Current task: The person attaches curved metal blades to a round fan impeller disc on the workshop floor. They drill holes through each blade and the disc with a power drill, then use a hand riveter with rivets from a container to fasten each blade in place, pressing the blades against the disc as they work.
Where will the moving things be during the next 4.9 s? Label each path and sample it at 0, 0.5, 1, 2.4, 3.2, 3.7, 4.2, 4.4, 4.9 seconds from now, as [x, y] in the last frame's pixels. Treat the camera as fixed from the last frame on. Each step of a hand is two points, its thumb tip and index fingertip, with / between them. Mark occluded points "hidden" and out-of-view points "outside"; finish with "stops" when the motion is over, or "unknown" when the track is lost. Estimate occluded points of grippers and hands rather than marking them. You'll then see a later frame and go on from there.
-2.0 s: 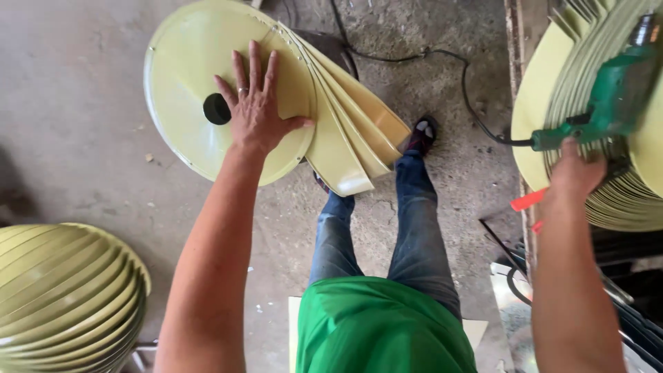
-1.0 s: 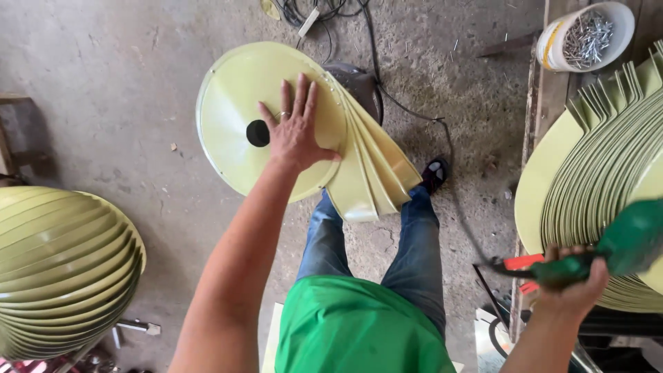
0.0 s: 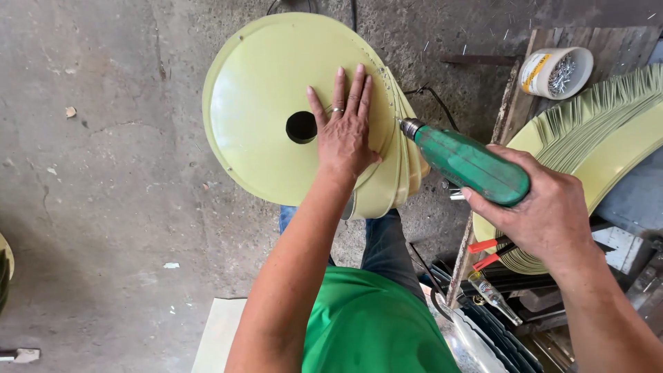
pale yellow impeller disc with attached blades: [302, 111] [301, 112] [299, 114] [299, 116] [298, 114] [296, 112] [303, 113] [301, 117] [318, 135]
green power drill: [468, 166] [465, 163] [441, 160] [419, 160] [425, 153] [423, 152] [442, 169] [552, 189] [579, 204]
right hand: [467, 194]/[492, 149] [467, 192]/[490, 146] [445, 188]/[467, 141] [433, 188]/[452, 141] [434, 180]/[453, 136] [431, 175]/[450, 132] [450, 196]/[472, 142] [539, 212]/[566, 167] [586, 213]/[560, 195]

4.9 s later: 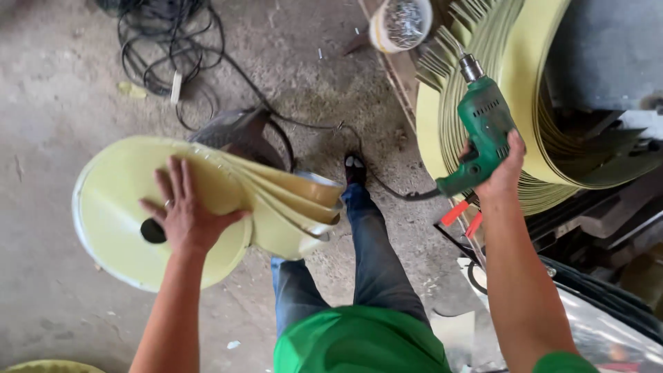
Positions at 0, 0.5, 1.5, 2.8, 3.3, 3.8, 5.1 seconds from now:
pale yellow impeller disc with attached blades: [171, 211] [168, 216] [147, 219] [128, 230] [120, 237] stops
green power drill: [485, 130] [484, 122] [472, 125] stops
hand riveter with red grips: [464, 216] [464, 216] [343, 204] [229, 207] [236, 208] [245, 201] [240, 210]
left hand: [251, 218]/[183, 159] [242, 223]/[173, 165] [226, 230]/[152, 171] [209, 219]/[165, 179] [185, 194]/[167, 170] [193, 196]/[163, 168] [194, 199]/[167, 172]
right hand: [514, 131]/[484, 124] [504, 130]/[479, 130] [337, 198]/[338, 171] [238, 197]/[235, 170] [248, 220]/[251, 190] [261, 211]/[278, 201] [257, 228]/[270, 214]

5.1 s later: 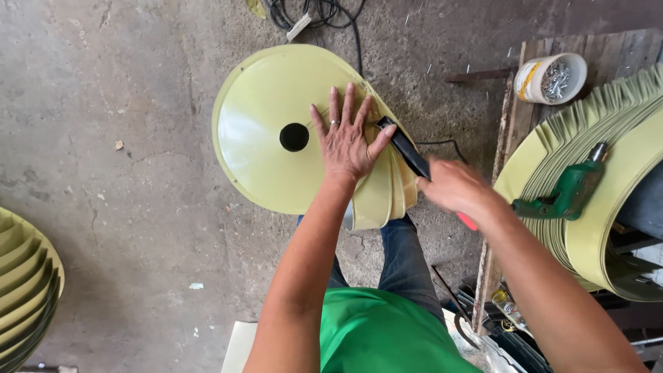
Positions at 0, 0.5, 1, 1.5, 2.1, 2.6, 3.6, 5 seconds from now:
pale yellow impeller disc with attached blades: [300, 131] [302, 135] [305, 133] [317, 130] [317, 152] stops
hand riveter with red grips: [416, 162] [409, 160] [447, 136] [479, 135] [529, 176] [558, 141] [573, 127] [464, 312]
left hand: [396, 132]/[368, 98] [398, 136]/[366, 99] [384, 137]/[366, 108] [385, 146]/[384, 123] [489, 198]/[469, 177] [504, 177]/[481, 180] [517, 169]/[497, 180] [419, 277]/[395, 274]
right hand: [417, 185]/[424, 179] [401, 174]/[412, 172] [414, 152]/[425, 153] [455, 136]/[466, 156] [507, 192]/[500, 201] [548, 153]/[542, 153] [567, 72]/[564, 73] [533, 246]/[530, 246]

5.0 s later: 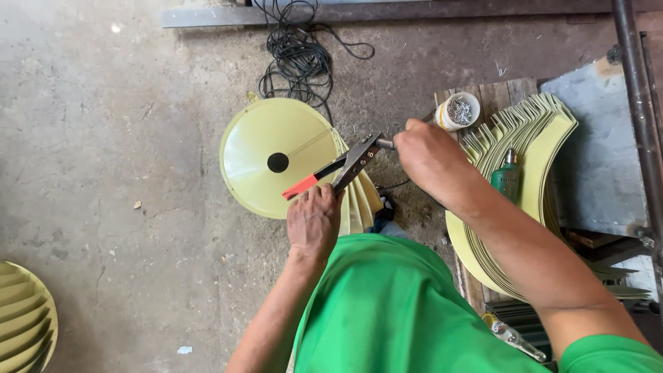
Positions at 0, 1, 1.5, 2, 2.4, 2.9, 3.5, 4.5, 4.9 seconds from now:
hand riveter with red grips: [347, 166] [390, 135] [455, 107] [460, 113] [461, 94] stops
curved pale yellow metal blade: hidden hidden hidden hidden hidden [499, 198] [497, 199] [534, 181] [470, 236]
left hand: [341, 194]/[325, 197] [372, 171]/[355, 186] [420, 166]/[405, 155] [357, 257]/[344, 249] [372, 227]/[361, 219] [377, 227]/[366, 218] [375, 232]/[363, 224] [439, 205]/[434, 191] [423, 235]/[420, 225]
right hand: [406, 148]/[407, 152] [375, 160]/[383, 158] [415, 143]/[416, 146] [435, 127]/[455, 136] [516, 214]/[524, 215] [505, 240]/[502, 244] [504, 238]/[503, 240] [531, 207]/[540, 217] [463, 244]/[460, 231]

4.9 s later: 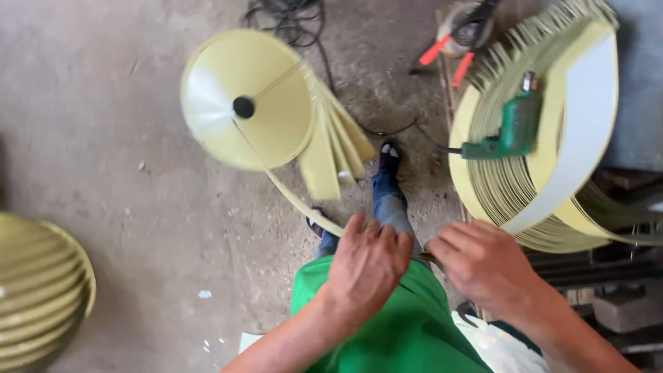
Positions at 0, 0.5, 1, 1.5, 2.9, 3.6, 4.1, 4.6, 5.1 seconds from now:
pale yellow impeller disc with attached blades: [253, 102] [253, 102] [253, 102] [227, 100] [215, 91] [212, 87] [211, 85] [212, 81] [210, 78]
curved pale yellow metal blade: [456, 247] [415, 196] [363, 177] [345, 150] [344, 152] [330, 147] [321, 154] [318, 154] [323, 150]
left hand: [399, 252]/[396, 240] [352, 269]/[340, 268] [266, 184]/[275, 185] [258, 166]/[267, 169] [261, 143]/[269, 149] [255, 138]/[268, 143] stops
right hand: [443, 262]/[441, 247] [435, 90]/[416, 95] [348, 138]/[345, 133] [328, 124]/[330, 132] [338, 150]/[353, 120] [318, 140]/[330, 107] [304, 128]/[313, 96] [303, 124]/[310, 92] [312, 133]/[321, 102]

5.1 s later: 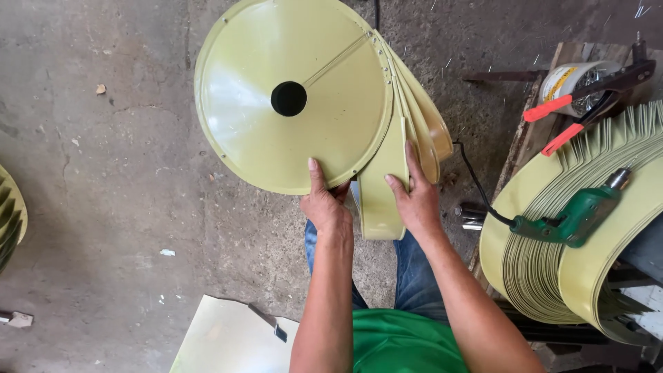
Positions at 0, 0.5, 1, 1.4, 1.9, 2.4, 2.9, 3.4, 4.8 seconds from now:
pale yellow impeller disc with attached blades: [296, 95] [298, 95] [297, 95] [296, 97] [296, 97] [297, 97] [296, 96] [296, 96] [314, 96]
left hand: [310, 160]/[317, 158] [313, 159]/[321, 160] [315, 160]/[323, 159] [316, 159]/[322, 159] [316, 160]/[323, 158] [316, 160]/[324, 158] [316, 159]/[324, 158] [318, 160]/[327, 162] [394, 145]/[376, 55]
right hand: [385, 173]/[410, 136] [380, 155]/[405, 115] [383, 151]/[404, 110] [382, 149]/[401, 108] [383, 149]/[400, 109] [384, 148]/[401, 109] [380, 148]/[400, 108] [379, 146]/[400, 106] [451, 198]/[465, 187]

